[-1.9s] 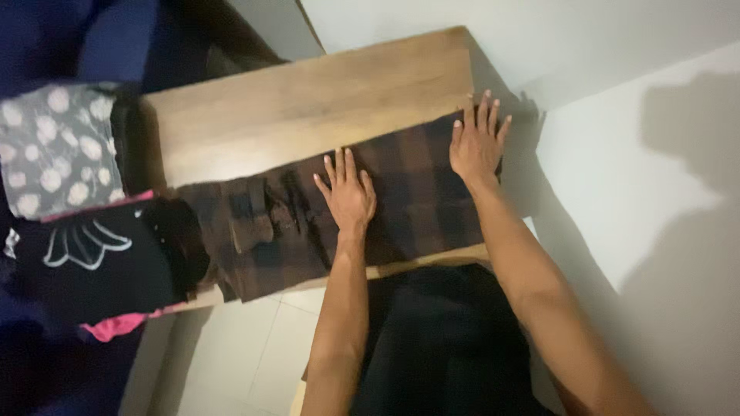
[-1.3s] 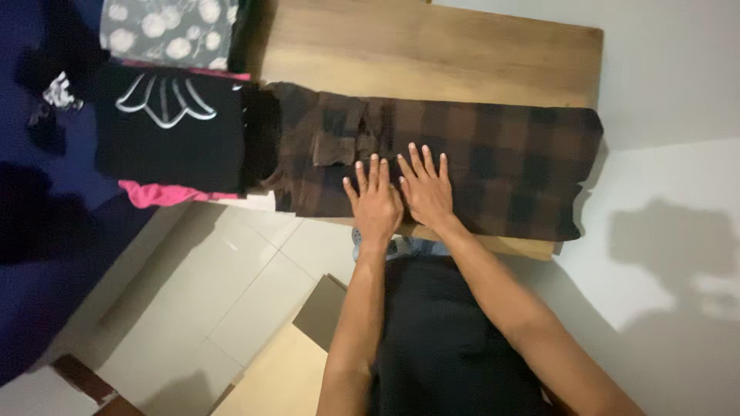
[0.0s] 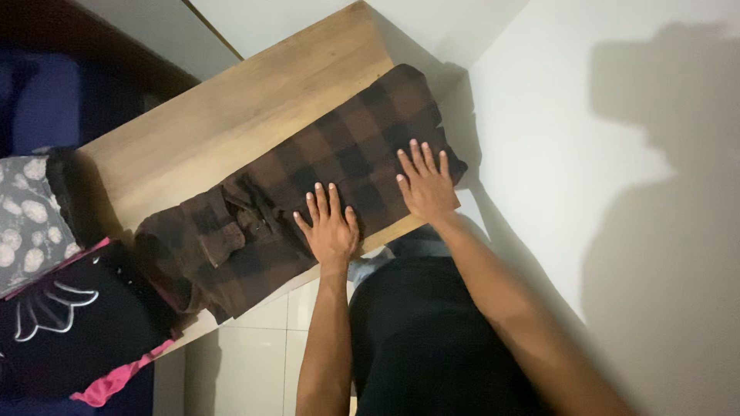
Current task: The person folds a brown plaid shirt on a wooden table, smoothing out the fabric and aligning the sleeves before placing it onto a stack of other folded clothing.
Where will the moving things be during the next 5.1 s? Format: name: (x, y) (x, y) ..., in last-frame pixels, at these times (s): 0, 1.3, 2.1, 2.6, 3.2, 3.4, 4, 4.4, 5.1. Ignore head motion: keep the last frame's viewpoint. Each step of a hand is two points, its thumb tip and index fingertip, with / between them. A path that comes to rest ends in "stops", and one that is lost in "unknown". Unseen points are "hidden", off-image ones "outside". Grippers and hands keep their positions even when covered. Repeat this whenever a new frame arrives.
brown plaid shirt: (314, 191) (277, 197) (257, 194) (233, 188) (237, 188) (239, 196) (260, 190) (251, 184) (272, 160)
left hand: (346, 210)/(330, 186) (222, 262)/(190, 273) (183, 240)/(149, 239) (171, 240)/(133, 246) (171, 227)/(136, 221) (169, 223)/(137, 208) (239, 207)/(211, 189) (328, 205)/(308, 186) (370, 214)/(356, 186)
right hand: (399, 176)/(402, 149) (244, 247)/(227, 226) (198, 227)/(185, 205) (174, 216)/(157, 192) (167, 199)/(154, 172) (179, 197)/(175, 168) (254, 174)/(253, 145) (351, 152)/(347, 131) (387, 169)/(389, 146)

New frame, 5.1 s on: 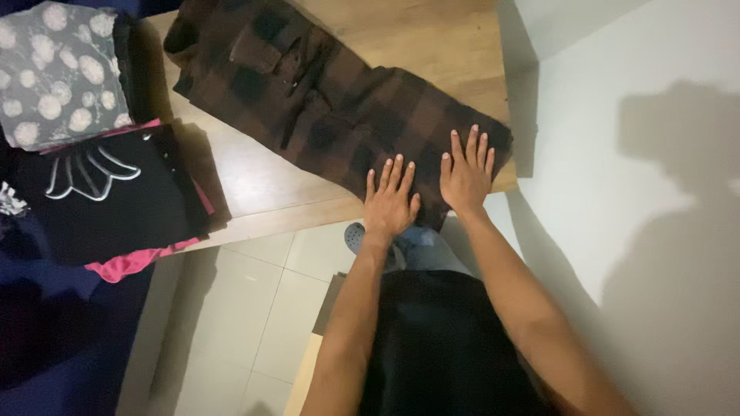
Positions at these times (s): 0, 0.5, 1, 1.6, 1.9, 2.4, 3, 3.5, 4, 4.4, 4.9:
brown plaid shirt: (335, 113) (314, 113) (315, 115) (312, 125) (309, 123) (327, 116) (344, 115) (350, 116) (358, 133) (351, 137) (336, 147)
left hand: (417, 195)/(411, 164) (408, 220)/(425, 196) (411, 230)/(429, 205) (410, 237)/(423, 217) (410, 216)/(417, 192) (384, 181)/(387, 176) (380, 191)/(351, 207) (389, 213)/(368, 216) (352, 233)/(331, 227) (335, 231)/(307, 218) (402, 186)/(393, 159)
right hand: (447, 155)/(456, 132) (473, 150)/(510, 134) (474, 160)/(482, 161) (469, 165)/(483, 159) (463, 150)/(470, 145) (434, 96)/(460, 43) (434, 92)/(441, 59) (454, 138)/(462, 113) (436, 195)/(455, 175) (428, 189)/(444, 180) (403, 150)/(400, 143)

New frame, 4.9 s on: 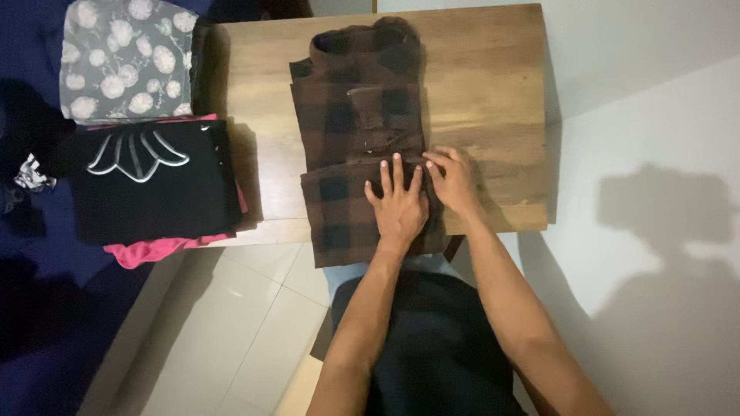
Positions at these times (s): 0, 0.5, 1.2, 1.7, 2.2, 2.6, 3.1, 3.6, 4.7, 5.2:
left hand: (421, 194)/(418, 166) (427, 200)/(419, 168) (351, 174)/(343, 171) (371, 188)/(364, 182) (347, 199)/(342, 175) (353, 205)/(349, 180) (347, 204)/(334, 182) (325, 217)/(310, 197) (349, 257)/(339, 224) (337, 258)/(342, 234)
right hand: (428, 161)/(425, 153) (445, 147)/(445, 137) (432, 150)/(434, 149) (397, 185)/(394, 172) (377, 192)/(372, 170) (378, 193)/(374, 169) (395, 187)/(393, 164) (400, 202)/(395, 180) (405, 252)/(387, 220) (425, 253)/(408, 219)

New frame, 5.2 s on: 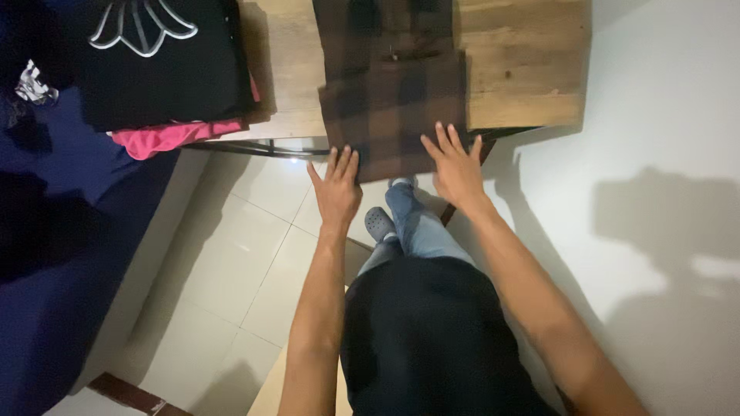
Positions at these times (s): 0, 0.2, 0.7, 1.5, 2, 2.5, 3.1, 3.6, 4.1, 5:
brown plaid shirt: (390, 60) (390, 89) (400, 79) (400, 42) (381, 35) (380, 18) (388, 25) (392, 25) (393, 16) (397, 17)
left hand: (347, 177)/(353, 151) (353, 210)/(356, 185) (330, 153)/(326, 147) (314, 23)/(313, 12) (307, 24)/(292, 23) (410, 101)/(392, 71) (407, 87)/(415, 68) (411, 91)/(418, 72) (415, 86)/(416, 60) (420, 77)/(417, 57)
right hand: (441, 174)/(425, 136) (442, 199)/(425, 168) (469, 164)/(467, 144) outside outside (453, 76)/(480, 58) (458, 85)/(476, 86) (465, 77)/(473, 87) (453, 89)/(473, 86) (476, 75)/(481, 82)

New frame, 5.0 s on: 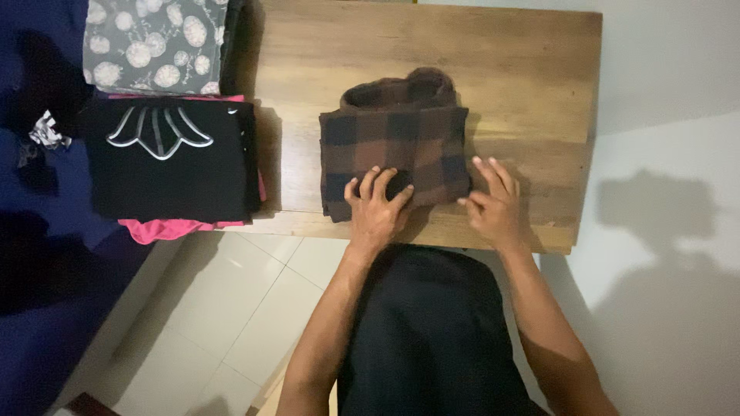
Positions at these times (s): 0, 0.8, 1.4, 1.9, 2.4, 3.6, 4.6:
brown plaid shirt: (395, 148) (397, 152) (393, 150) (397, 149) (393, 146) (384, 109) (375, 98)
left hand: (413, 204)/(411, 188) (381, 170)/(364, 148) (342, 171)/(324, 159) (342, 169)/(342, 162) (338, 166)/(325, 165) (325, 101)/(315, 106) (316, 94)/(306, 81)
right hand: (466, 197)/(471, 203) (456, 152)/(466, 154) (445, 149)/(457, 126) (450, 162)/(456, 151) (476, 187)/(463, 178) (427, 57)/(434, 59) (369, 104)/(365, 83)

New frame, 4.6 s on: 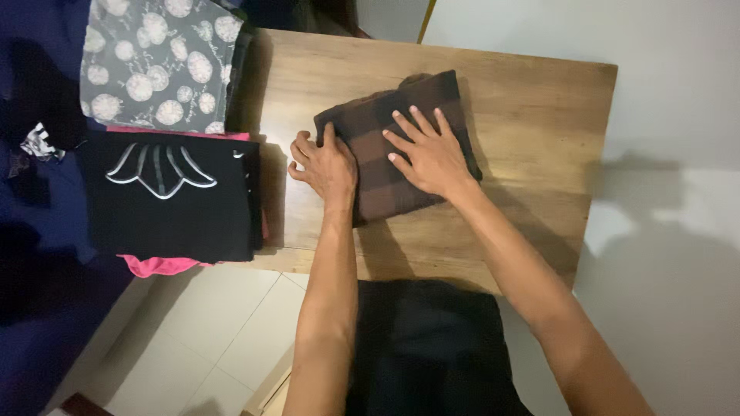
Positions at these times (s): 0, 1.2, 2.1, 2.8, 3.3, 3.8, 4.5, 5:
brown plaid shirt: (398, 148) (392, 139) (405, 183) (408, 199) (406, 201) (414, 199) (416, 195) (420, 191)
left hand: (338, 139)/(328, 126) (382, 156)/(368, 128) (394, 208)/(377, 177) (396, 229)/(381, 200) (431, 266)/(429, 227) (420, 264)/(433, 229) (395, 242)/(416, 214) (422, 184)/(420, 163)
right hand: (392, 156)/(388, 133) (402, 156)/(403, 128) (419, 200)/(423, 172) (439, 217)/(436, 201) (449, 267)/(462, 248) (478, 241)/(461, 233) (470, 255)/(449, 226) (429, 192)/(424, 158)

